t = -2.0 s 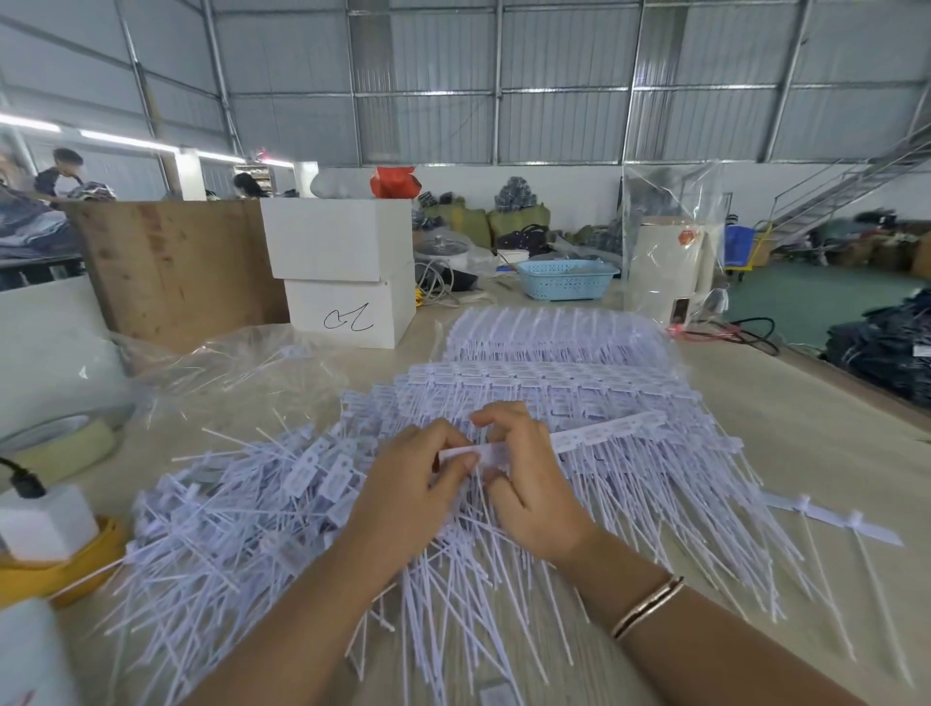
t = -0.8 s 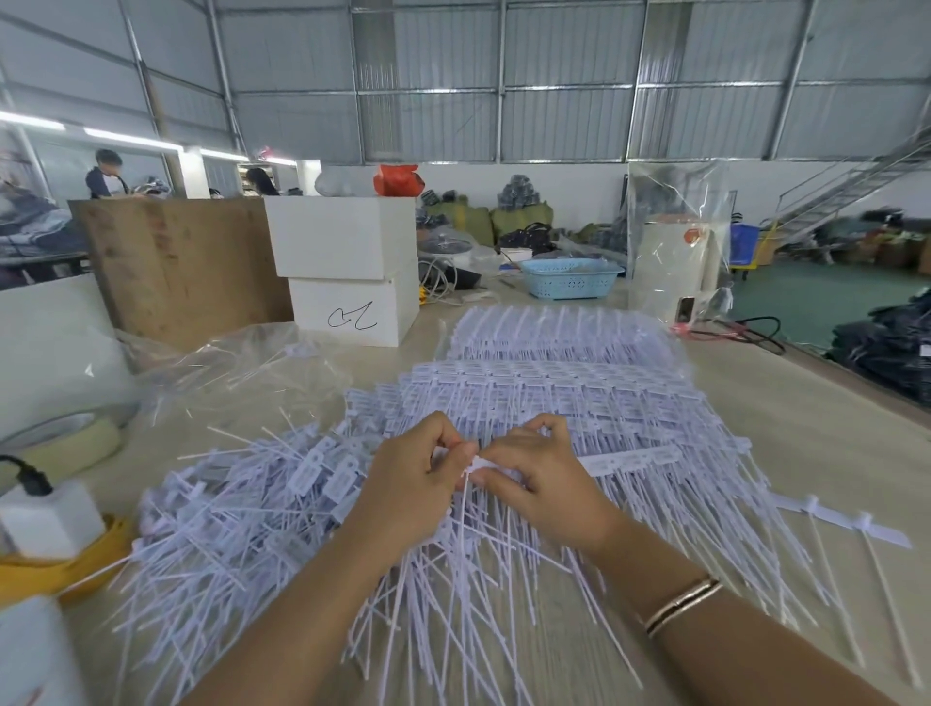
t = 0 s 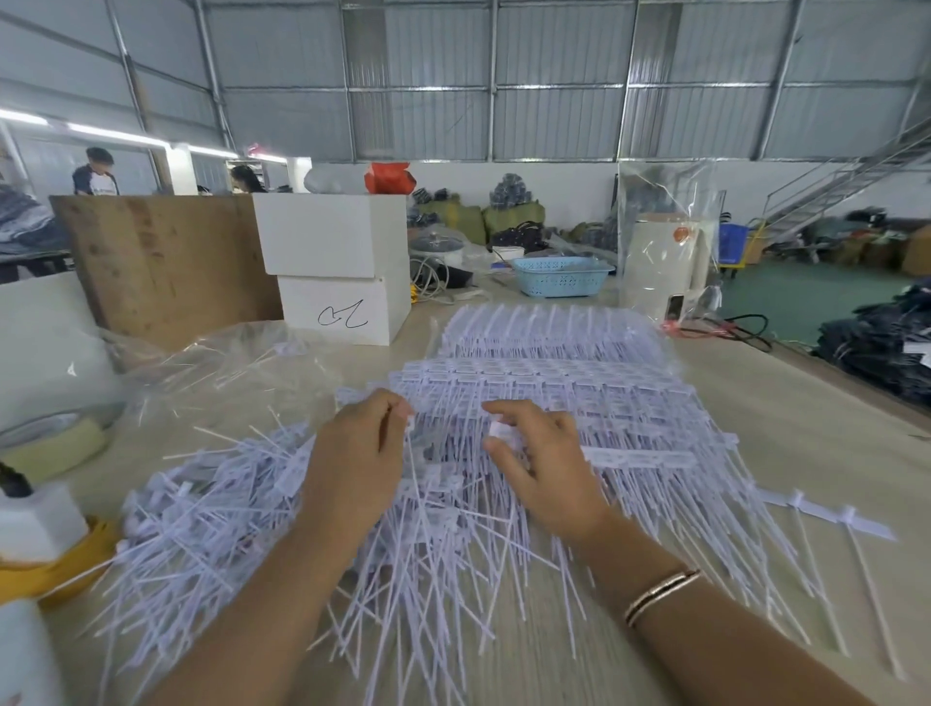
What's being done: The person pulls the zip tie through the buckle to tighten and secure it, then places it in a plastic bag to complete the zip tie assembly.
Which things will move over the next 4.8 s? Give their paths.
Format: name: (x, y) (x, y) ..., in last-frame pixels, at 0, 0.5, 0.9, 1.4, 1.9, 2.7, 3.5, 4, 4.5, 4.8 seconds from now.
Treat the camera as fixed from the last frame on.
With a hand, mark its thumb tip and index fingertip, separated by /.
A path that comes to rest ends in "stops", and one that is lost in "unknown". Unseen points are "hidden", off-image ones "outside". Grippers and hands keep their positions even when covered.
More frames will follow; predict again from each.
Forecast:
strip of white tag zip ties: (594, 457) (581, 460) (600, 451) (521, 438) (505, 458) (570, 429) (516, 432) (492, 417) (492, 404) (486, 369)
single white tag zip tie: hidden hidden hidden hidden (436, 450) (421, 415) hidden hidden hidden hidden
left hand: (400, 402)/(412, 415) (484, 446)/(476, 452) (482, 446)/(471, 460) (444, 423)/(453, 411) (452, 436)/(456, 454) (414, 394)/(441, 423) (462, 431)/(474, 424) (469, 410)/(465, 421) (464, 377)/(456, 409) (466, 341)/(465, 360)
right hand: (480, 432)/(474, 405) (504, 471)/(465, 402) (500, 429)/(490, 438) (466, 440)/(475, 437) (458, 462)/(469, 478) (504, 398)/(502, 424) (478, 427)/(468, 416) (465, 425)/(479, 438) (468, 396)/(509, 415) (489, 356)/(481, 372)

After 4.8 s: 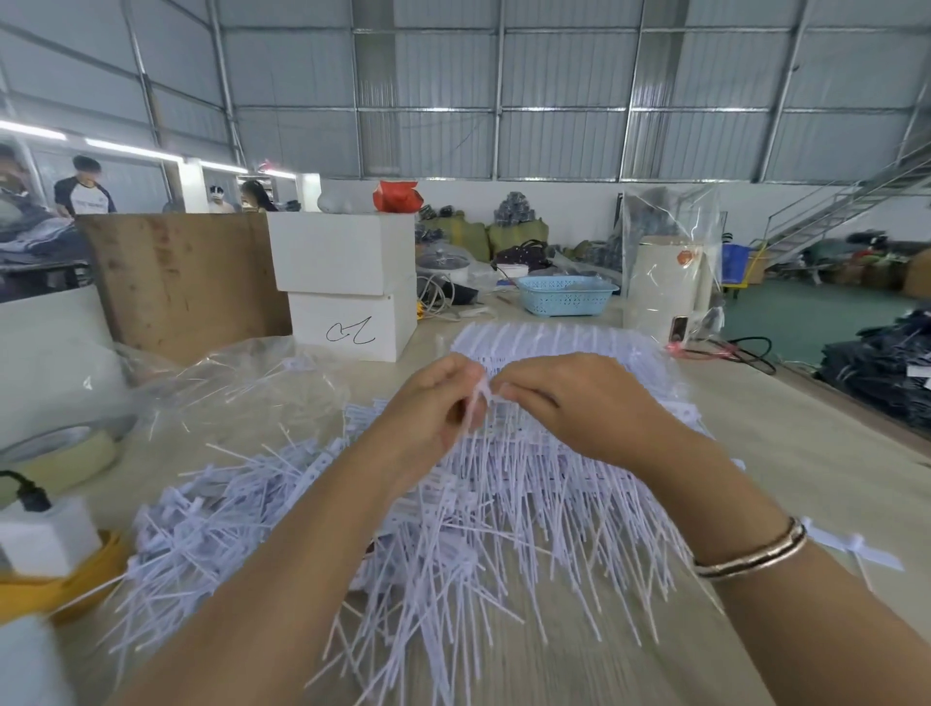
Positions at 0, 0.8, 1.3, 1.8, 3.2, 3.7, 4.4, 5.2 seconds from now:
strip of white tag zip ties: (498, 393) (531, 376) (524, 385) (518, 364) (528, 384) (510, 362) (525, 361) (507, 377)
left hand: (478, 364)/(477, 383) (506, 333)/(504, 352) (517, 365)/(508, 375) (495, 343)/(499, 362) (517, 365)/(495, 400) (460, 332)/(455, 365) (469, 334)/(477, 384) (495, 350)/(493, 389)
right hand: (502, 380)/(493, 395) (521, 385)/(508, 351) (515, 385)/(534, 404) (500, 360)/(517, 382) (508, 390)/(526, 408) (515, 358)/(497, 351) (519, 364)/(500, 350) (492, 386)/(499, 407)

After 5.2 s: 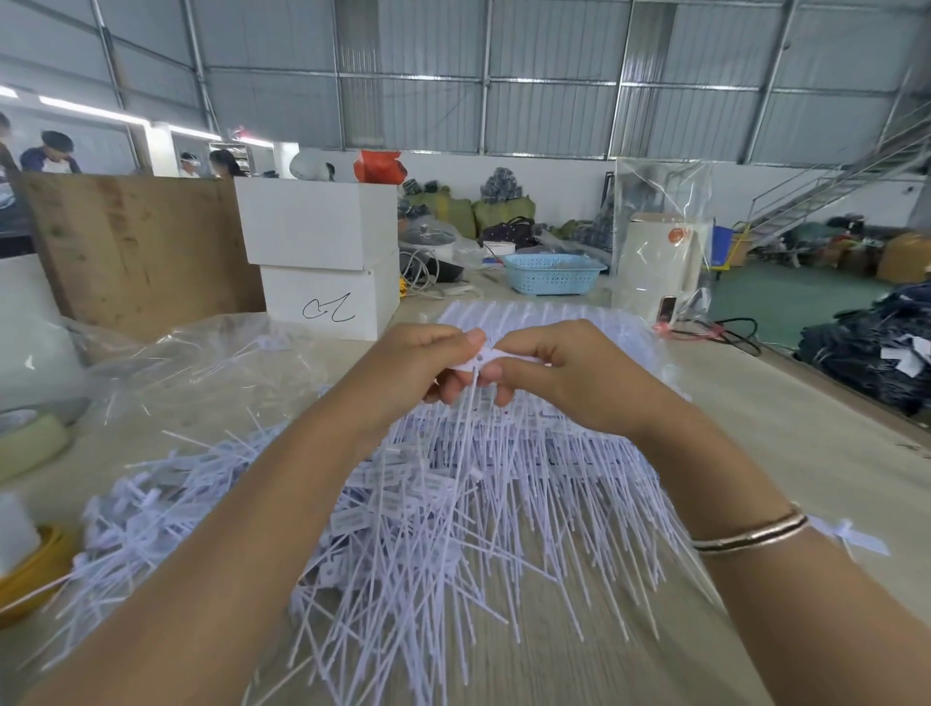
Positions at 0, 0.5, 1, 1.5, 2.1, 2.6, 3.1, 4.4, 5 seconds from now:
strip of white tag zip ties: (495, 358) (543, 315) (500, 351) hidden hidden hidden hidden hidden hidden
strip of white tag zip ties: hidden hidden (532, 373) (545, 373) (539, 368) (633, 283) (628, 361) (674, 357) (482, 368)
left hand: (482, 329)/(480, 371) (409, 330)/(400, 363) (393, 367)/(380, 388) (394, 355)/(392, 377) (385, 355)/(383, 377) (432, 315)/(437, 318) (454, 332)/(454, 352) (383, 303)/(392, 318) (446, 344)/(463, 349)
right hand: (478, 368)/(486, 390) (536, 313)/(506, 310) (492, 327)/(482, 330) (475, 368)/(470, 365) (477, 363)/(457, 343) (555, 248)/(528, 217) (514, 365)/(494, 340) (474, 315)/(473, 332) (461, 365)/(453, 351)

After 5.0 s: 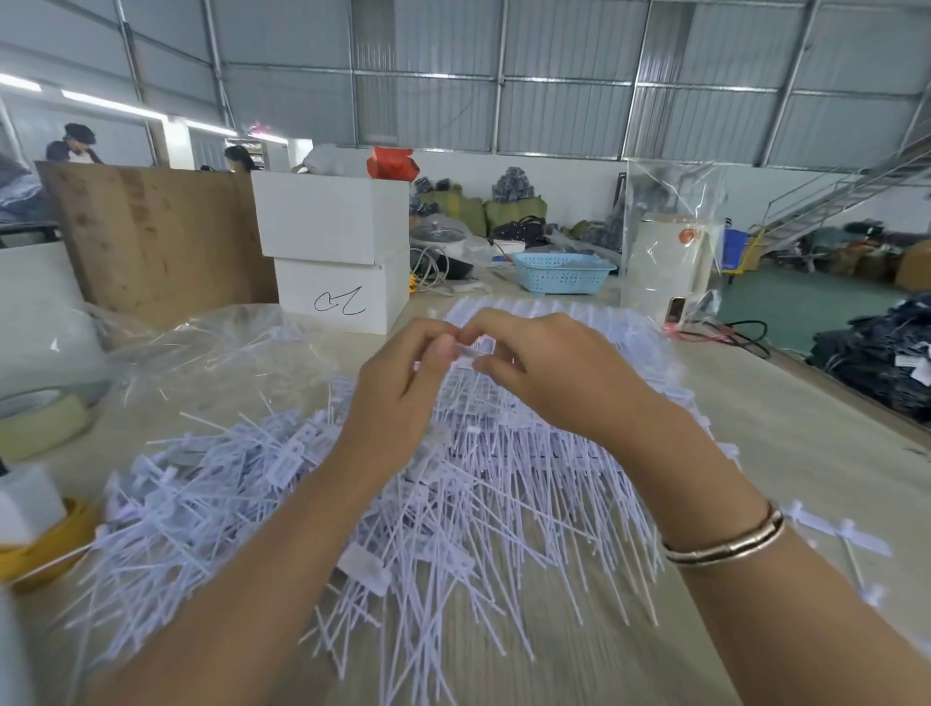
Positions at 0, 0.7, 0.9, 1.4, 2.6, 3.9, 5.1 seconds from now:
strip of white tag zip ties: (487, 357) (485, 371) (478, 362) (495, 362) (483, 376) (486, 378) (639, 340)
left hand: (453, 333)/(470, 339) (460, 352)/(454, 394) (418, 335)/(430, 376) (380, 374)/(362, 391) (463, 365)/(459, 405) (483, 374)/(481, 348) (441, 346)/(450, 356)
right hand: (467, 354)/(460, 341) (470, 361)/(500, 386) (466, 349)/(455, 357) (517, 381)/(472, 339) (479, 358)/(506, 387) (485, 396)/(463, 344) (495, 332)/(482, 326)

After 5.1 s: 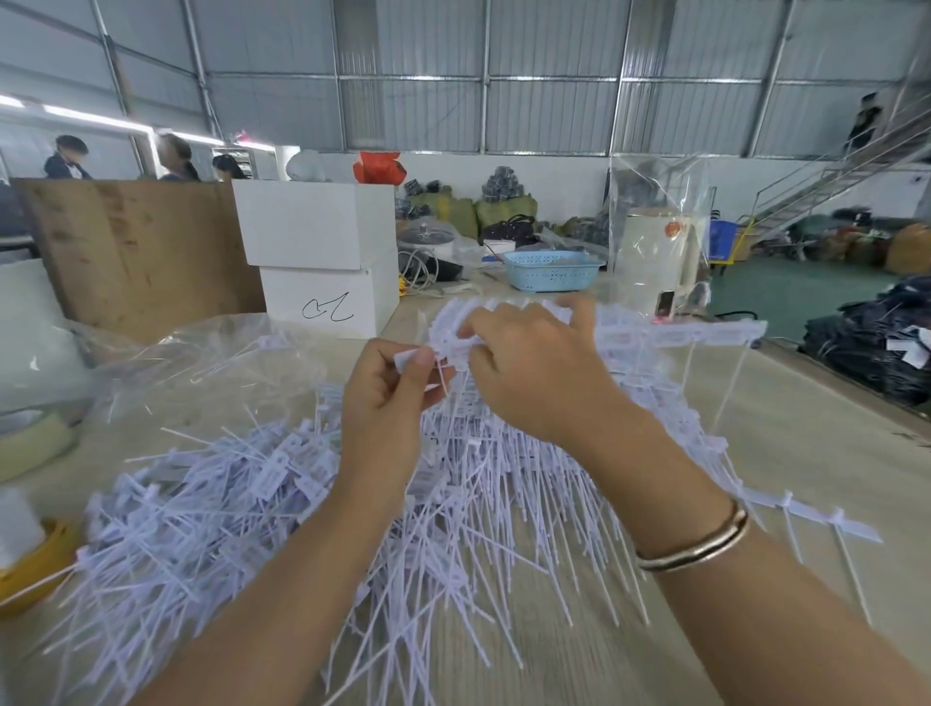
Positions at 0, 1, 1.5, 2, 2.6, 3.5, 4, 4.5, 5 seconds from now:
strip of white tag zip ties: (618, 336) (540, 401) (556, 402) (553, 397) (575, 398) (551, 402) (507, 369) (568, 340) (572, 348)
single white tag zip tie: hidden hidden hidden (443, 404) (422, 375) hidden hidden hidden hidden
single white tag zip tie: hidden hidden hidden hidden hidden hidden (431, 375) (444, 356) (393, 388)
left hand: (422, 350)/(430, 359) (436, 391)/(433, 410) (436, 393)/(440, 425) (436, 389)/(443, 420) (412, 363)/(436, 387) (461, 386)/(460, 425) (434, 366)/(436, 395) (438, 347)/(443, 361) (410, 376)/(391, 389)
right hand: (475, 334)/(463, 328) (463, 398)/(462, 414) (451, 409)/(449, 412) (457, 400)/(451, 411) (493, 365)/(494, 373) (475, 411)/(453, 382) (442, 380)/(450, 394) (456, 342)/(465, 361) (479, 345)/(437, 320)

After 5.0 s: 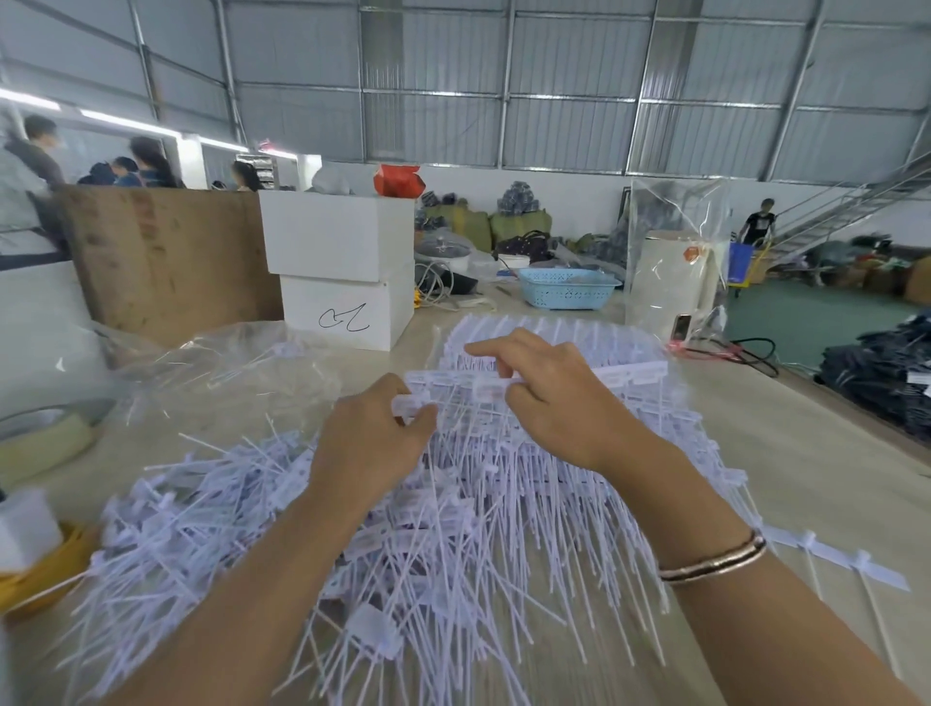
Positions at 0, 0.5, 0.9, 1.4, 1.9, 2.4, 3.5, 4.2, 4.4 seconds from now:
strip of white tag zip ties: (596, 376) (565, 382) (536, 389) (534, 355) (518, 366) (517, 375) (521, 371) (507, 399) (500, 393)
left hand: (429, 395)/(410, 407) (481, 372)/(481, 385) (486, 381)/(485, 392) (419, 362)/(437, 367) (483, 367)/(483, 374) (479, 360)/(470, 399) (427, 365)/(433, 382) (486, 382)/(479, 417) (471, 382)/(466, 411)
right hand: (502, 368)/(461, 341) (482, 388)/(469, 354) (485, 392)/(499, 407) (509, 351)/(475, 336) (506, 363)/(475, 321) (489, 373)/(501, 395) (490, 373)/(484, 366) (492, 404)/(500, 416) (481, 394)/(484, 402)

